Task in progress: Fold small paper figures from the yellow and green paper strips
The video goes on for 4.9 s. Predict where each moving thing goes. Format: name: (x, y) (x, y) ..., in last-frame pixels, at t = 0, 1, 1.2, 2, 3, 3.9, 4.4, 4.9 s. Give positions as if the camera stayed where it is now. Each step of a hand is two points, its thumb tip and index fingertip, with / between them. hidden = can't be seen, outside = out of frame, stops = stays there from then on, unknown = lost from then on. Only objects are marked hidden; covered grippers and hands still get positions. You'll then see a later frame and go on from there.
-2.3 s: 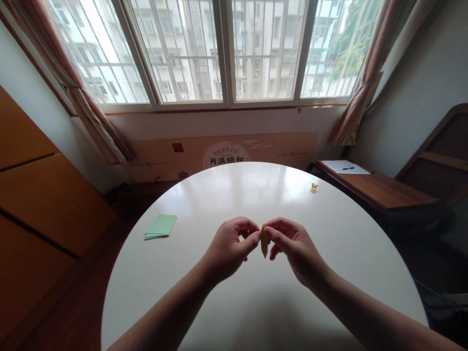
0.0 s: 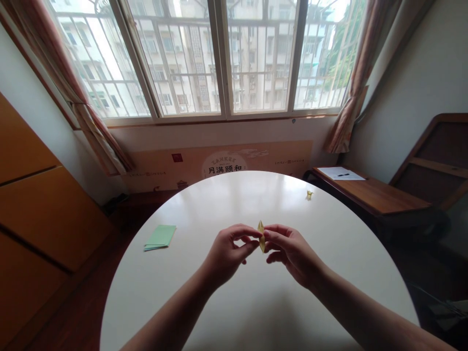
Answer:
right hand: (262, 232)/(259, 234) (262, 233)/(267, 232) (263, 235)/(262, 232) (261, 238)/(256, 232) (259, 239)/(255, 232) stops

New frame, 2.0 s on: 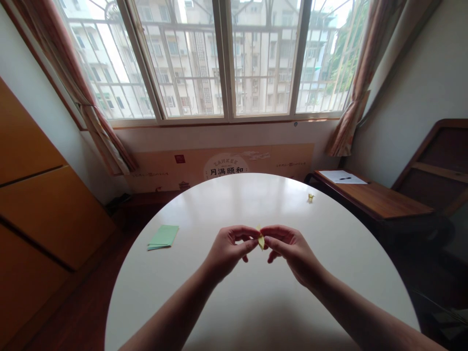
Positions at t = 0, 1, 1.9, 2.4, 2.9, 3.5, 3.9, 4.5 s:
left hand: (261, 242)/(262, 238) (260, 243)/(261, 239) (258, 241)/(258, 237) (256, 240)/(258, 239) (258, 239)/(258, 239) (260, 236)/(253, 237) (261, 235)/(252, 236) (259, 237)/(258, 238)

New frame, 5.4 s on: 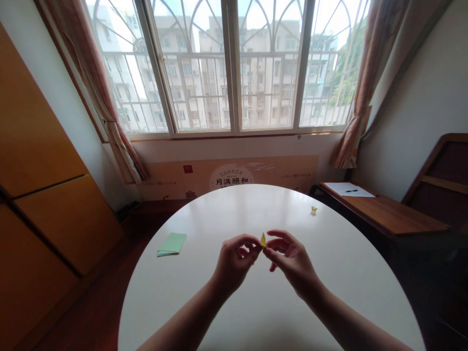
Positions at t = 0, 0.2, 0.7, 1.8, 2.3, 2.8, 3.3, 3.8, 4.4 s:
right hand: (264, 250)/(266, 234) (262, 249)/(260, 239) (263, 250)/(262, 248) (263, 251)/(264, 248) (266, 247)/(266, 243) (267, 250)/(262, 245) stops

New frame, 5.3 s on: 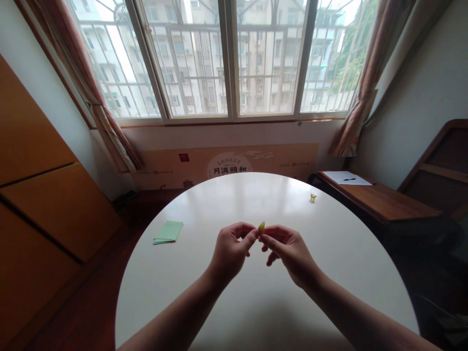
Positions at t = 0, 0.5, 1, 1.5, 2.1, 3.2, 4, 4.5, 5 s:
left hand: (261, 231)/(262, 235) (264, 237)/(265, 244) (260, 235)/(262, 243) (265, 237)/(266, 240) (264, 238)/(262, 237) (257, 240)/(262, 240) (260, 243)/(269, 244) (258, 240)/(259, 236) (260, 241)/(262, 237)
right hand: (260, 238)/(258, 236) (264, 238)/(264, 243) (263, 236)/(261, 241) (265, 238)/(267, 243) (265, 236)/(259, 235) (264, 240)/(262, 238) (264, 242)/(261, 235) (261, 244)/(261, 240) (260, 244)/(260, 240)

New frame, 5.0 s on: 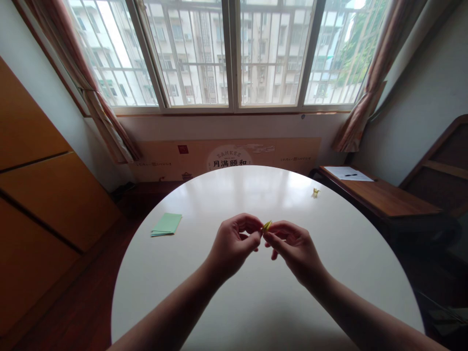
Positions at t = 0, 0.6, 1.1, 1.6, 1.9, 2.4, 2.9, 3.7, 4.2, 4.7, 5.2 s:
left hand: (263, 236)/(265, 232) (267, 231)/(266, 228) (268, 229)/(265, 227) (268, 231)/(266, 229) (270, 230)/(266, 228) (271, 230)/(268, 227) (269, 233)/(266, 235) (270, 232)/(268, 234) (272, 233)/(270, 233) (271, 229)/(268, 233) (267, 229)/(266, 225)
right hand: (262, 239)/(263, 235) (267, 234)/(266, 233) (267, 235)/(268, 228) (268, 235)/(270, 227) (271, 233)/(269, 227) (271, 230)/(271, 221) (268, 235)/(265, 229) (268, 239)/(270, 233) (273, 229)/(276, 217) (272, 230)/(276, 221) (268, 235)/(272, 229)

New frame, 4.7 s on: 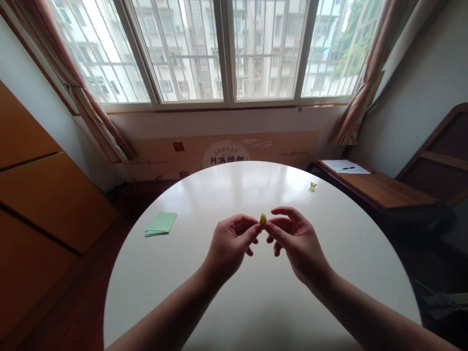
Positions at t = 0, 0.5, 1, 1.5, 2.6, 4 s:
left hand: (266, 225)/(263, 230) (261, 225)/(261, 221) (262, 229)/(264, 230) (261, 228)/(265, 233) (254, 228)/(257, 228) (261, 232)/(262, 234)
right hand: (266, 226)/(271, 216) (262, 232)/(267, 226) (263, 235)/(268, 229) (264, 236)/(267, 231) (267, 229)/(270, 227) (262, 232)/(260, 234)

